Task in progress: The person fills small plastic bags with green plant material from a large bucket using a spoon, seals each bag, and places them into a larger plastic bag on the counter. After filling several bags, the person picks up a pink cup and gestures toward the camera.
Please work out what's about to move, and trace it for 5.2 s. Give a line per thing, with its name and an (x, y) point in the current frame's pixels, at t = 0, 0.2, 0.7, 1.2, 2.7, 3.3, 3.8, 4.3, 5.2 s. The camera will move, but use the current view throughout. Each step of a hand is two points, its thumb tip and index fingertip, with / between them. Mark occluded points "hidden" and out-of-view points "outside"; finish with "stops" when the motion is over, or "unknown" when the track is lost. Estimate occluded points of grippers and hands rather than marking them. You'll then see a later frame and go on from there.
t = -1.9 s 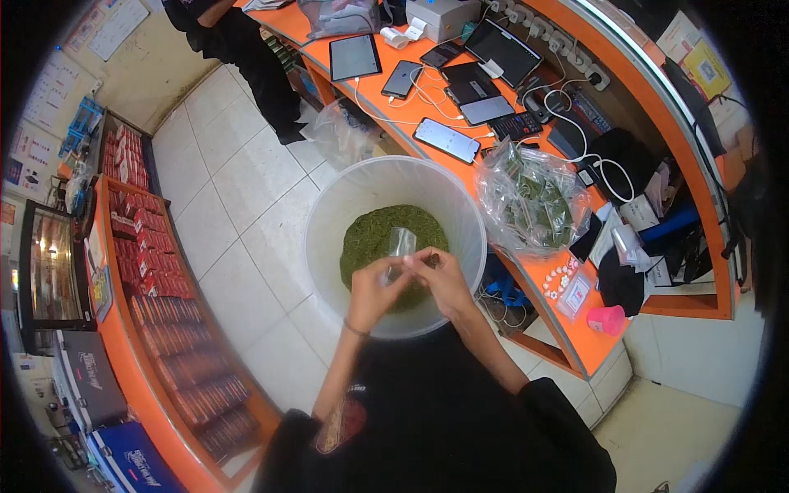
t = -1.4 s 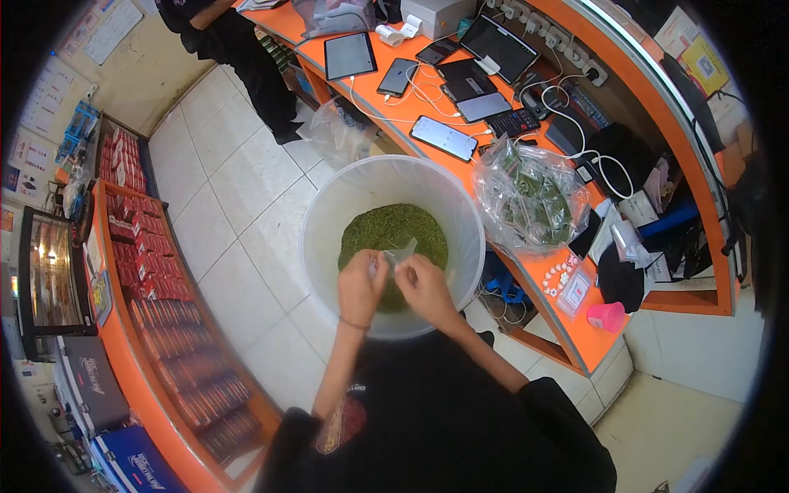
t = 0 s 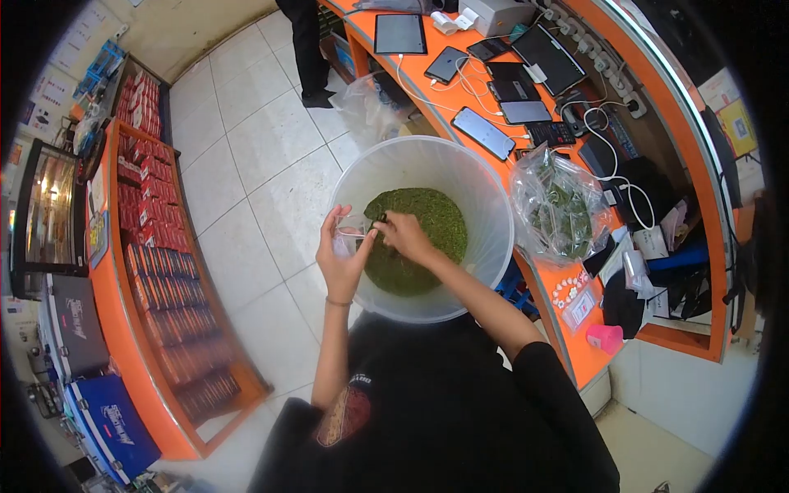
long black spoon: (381, 218) (384, 232) (470, 215) (493, 218) (455, 232) (457, 232) (450, 235) (449, 241) (448, 249)
small clear zip bag: (353, 230) (357, 230) (375, 221) (402, 220) (429, 234) (427, 238) (431, 238) (439, 250) hidden
stack of empty clear zip bags: (343, 245) (344, 247) (363, 237) (392, 233) (390, 247) (388, 241) (400, 245) (405, 244) (409, 257)
left hand: (373, 230)/(339, 203) (375, 230)/(342, 203) (391, 225)/(364, 196) (420, 227)/(396, 199) (413, 226)/(413, 221) (410, 219)/(411, 218) (427, 233)/(426, 232) (431, 237)/(428, 229) (419, 226)/(418, 202)
right hand: (377, 221)/(388, 226) (374, 232)/(376, 245) (509, 194)/(489, 202) (528, 236)/(515, 222) (448, 228)/(447, 224) (444, 232)/(446, 230) (438, 238)/(442, 234) (440, 251)/(445, 249) (419, 248)/(416, 248)

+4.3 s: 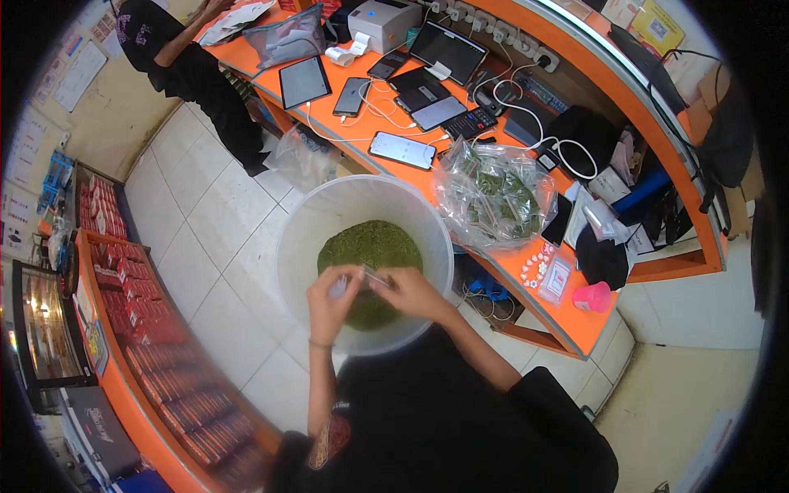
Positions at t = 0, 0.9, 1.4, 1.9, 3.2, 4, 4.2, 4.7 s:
long black spoon: (376, 271) (381, 279) (382, 277) (401, 264) (376, 285) (366, 251) (342, 297) (391, 252)
small clear zip bag: hidden hidden hidden (363, 255) (354, 266) (314, 279) (309, 279) (306, 274)
stack of empty clear zip bags: (338, 287) (346, 297) (352, 292) (323, 296) (347, 296) (306, 296) (301, 296) (300, 294)
left hand: (359, 274)/(356, 267) (343, 268)/(341, 245) (341, 269)/(347, 251) (300, 272)/(303, 259) (360, 285)/(352, 286) (336, 281)/(302, 261) (331, 280)/(296, 261) (325, 274)/(292, 257)
right hand: (374, 283)/(380, 278) (353, 287)/(353, 287) (360, 278)/(358, 275) (382, 254)/(379, 251) (364, 283)/(368, 268) (354, 247)/(366, 261) (336, 291)/(348, 302) (414, 214)/(400, 232)

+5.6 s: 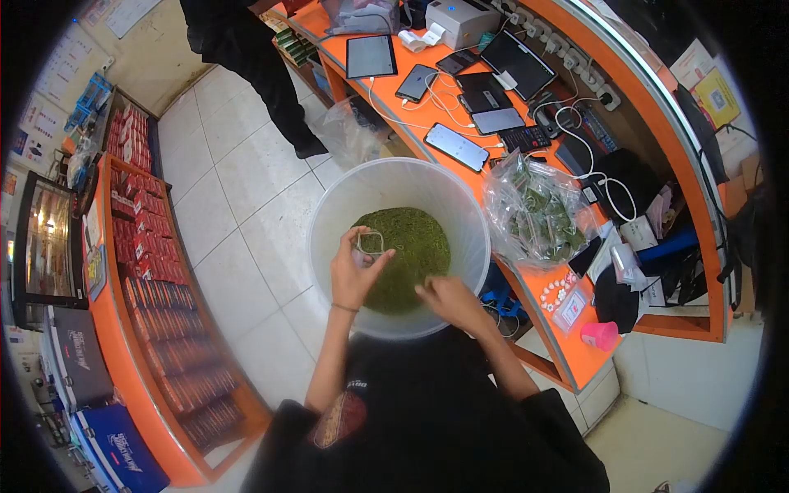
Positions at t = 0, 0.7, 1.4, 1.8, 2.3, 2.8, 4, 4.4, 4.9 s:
long black spoon: (425, 285) (412, 255) (429, 259) (433, 255) (434, 257) (436, 253) (428, 271) (444, 266) (459, 265)
small clear zip bag: (370, 244) (385, 262) (394, 264) (397, 255) (394, 253) (393, 254) (502, 194) hidden hidden
stack of empty clear zip bags: (361, 258) (369, 267) (358, 266) (356, 268) (352, 267) (357, 266) (431, 222) (418, 271) (415, 282)
left hand: (391, 249)/(363, 227) (387, 268)/(380, 239) (379, 247)/(382, 247) (380, 247)/(382, 243) (373, 247)/(374, 242) (375, 246)/(376, 246) (458, 207)/(453, 186) (434, 247)/(426, 218) (424, 264)/(409, 235)
right hand: (417, 287)/(431, 286) (404, 254)/(403, 243) (407, 255)/(409, 254) (413, 248)/(416, 249) (415, 247)/(417, 246) (413, 248)/(417, 248) (422, 271)/(427, 268) (428, 260)/(431, 257) (440, 256)/(434, 257)

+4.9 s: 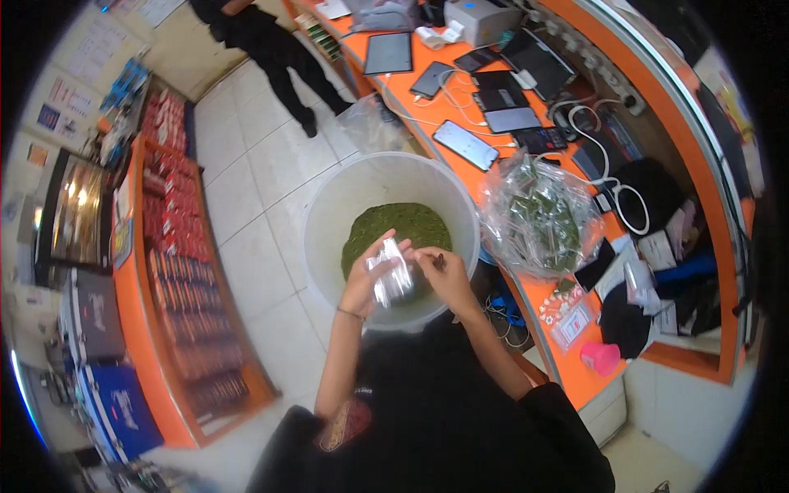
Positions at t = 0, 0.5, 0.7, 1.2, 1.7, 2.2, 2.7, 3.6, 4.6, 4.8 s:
long black spoon: (438, 261) (421, 258) (414, 264) (404, 267) (417, 270) (390, 267) (384, 263) (374, 272) (403, 206) (359, 231)
small clear zip bag: hidden hidden hidden hidden (383, 248) (366, 242) (364, 244) (356, 241) (318, 232) (317, 231)
stack of empty clear zip bags: (391, 274) (376, 274) (378, 269) (362, 259) (336, 258) (348, 258) (359, 263) (342, 268) (308, 247) (307, 245)
left hand: (399, 257)/(392, 228) (367, 256)/(381, 239) (376, 249)/(382, 231) (366, 250)/(369, 233) (335, 235)/(345, 224) (369, 255)/(370, 252) (368, 260)/(366, 256) (356, 261)/(347, 262) (329, 237)/(314, 211) (329, 238)/(310, 210)
right hand: (418, 251)/(414, 251) (395, 258)/(394, 260) (392, 256)/(391, 259) (384, 257)/(385, 257) (409, 252)/(409, 255) (373, 254)/(374, 256) (376, 253)/(381, 256) (361, 260)/(372, 249) (406, 181)/(403, 195) (347, 226)/(357, 232)

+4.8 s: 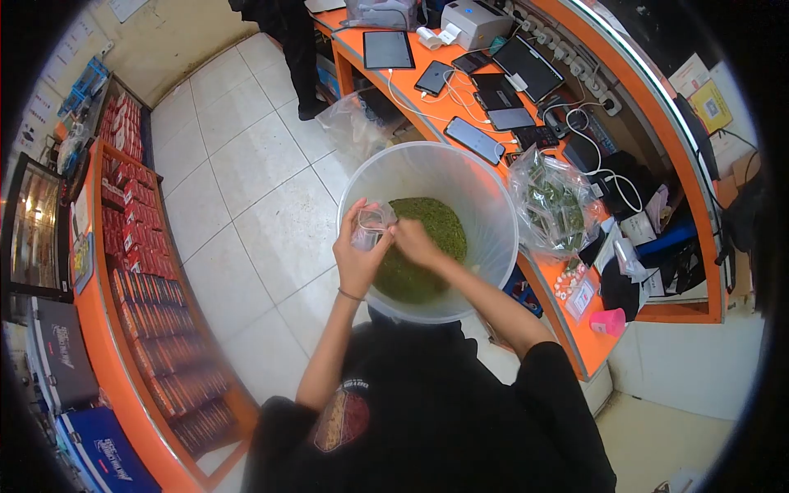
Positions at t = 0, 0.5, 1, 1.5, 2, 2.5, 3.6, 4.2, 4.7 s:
long black spoon: (396, 223) (455, 233) (447, 253) (442, 277) (423, 257) (457, 253) (448, 243) (446, 258) (453, 272)
small clear zip bag: (376, 219) (372, 220) (409, 239) (401, 222) (376, 217) (396, 224) (422, 248) (424, 253) (417, 246)
stack of empty clear zip bags: (364, 237) (363, 239) (399, 243) (388, 237) (366, 235) (387, 238) (386, 243) (396, 253) (378, 240)
left hand: (392, 227)/(366, 196) (391, 224)/(365, 196) (425, 242)/(404, 194) (416, 232)/(380, 185) (395, 220)/(362, 195) (409, 234)/(388, 201) (413, 238)/(412, 236) (422, 243)/(422, 243) (402, 227)/(399, 226)
right hand: (387, 217)/(389, 225) (493, 206)/(473, 217) (451, 283)/(452, 269) (441, 265)/(441, 271) (453, 225)/(432, 242) (484, 277)/(467, 259) (436, 244)/(436, 248) (434, 248)/(436, 245) (438, 267)/(443, 264)

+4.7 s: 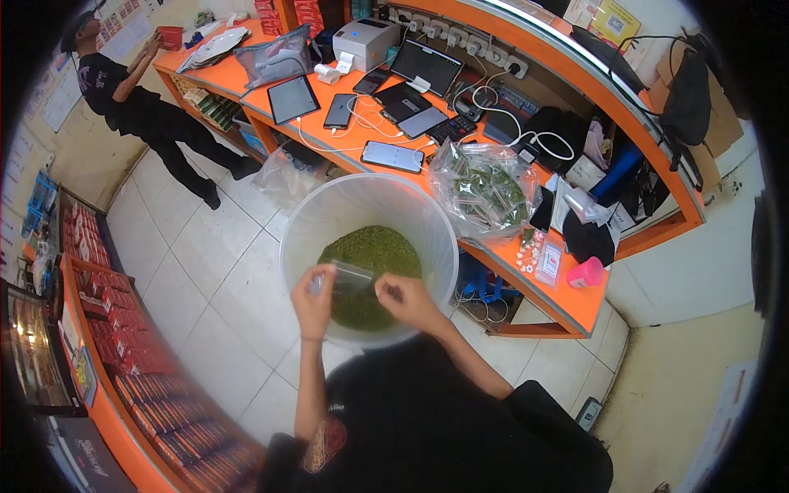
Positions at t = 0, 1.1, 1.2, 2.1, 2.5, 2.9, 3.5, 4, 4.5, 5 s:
long black spoon: (392, 291) (393, 271) (388, 279) (380, 277) (379, 282) (393, 276) (398, 269) (386, 282) (369, 289) (377, 284)
small clear zip bag: hidden hidden hidden (345, 278) (344, 282) (352, 277) (365, 256) (365, 272) (338, 271) (350, 278)
stack of empty clear zip bags: (316, 285) (362, 266) (355, 278) (328, 285) (331, 282) (329, 283) (338, 310) (347, 302) (330, 302) (342, 303)
left hand: (332, 267)/(331, 266) (346, 271)/(344, 255) (352, 277)/(354, 271) (326, 272)/(319, 251) (342, 269)/(336, 254) (338, 267)/(331, 249) (359, 297)/(355, 284) (363, 290)/(358, 285) (340, 288)/(334, 288) (364, 301)/(348, 264)
right hand: (376, 291)/(381, 287) (373, 264)/(369, 265) (368, 274)/(363, 279) (361, 277)/(356, 278) (356, 283)/(356, 283) (367, 274)/(366, 275) (380, 262)/(381, 264) (364, 280)/(369, 288) (354, 286)/(363, 285) (363, 281)/(371, 270)

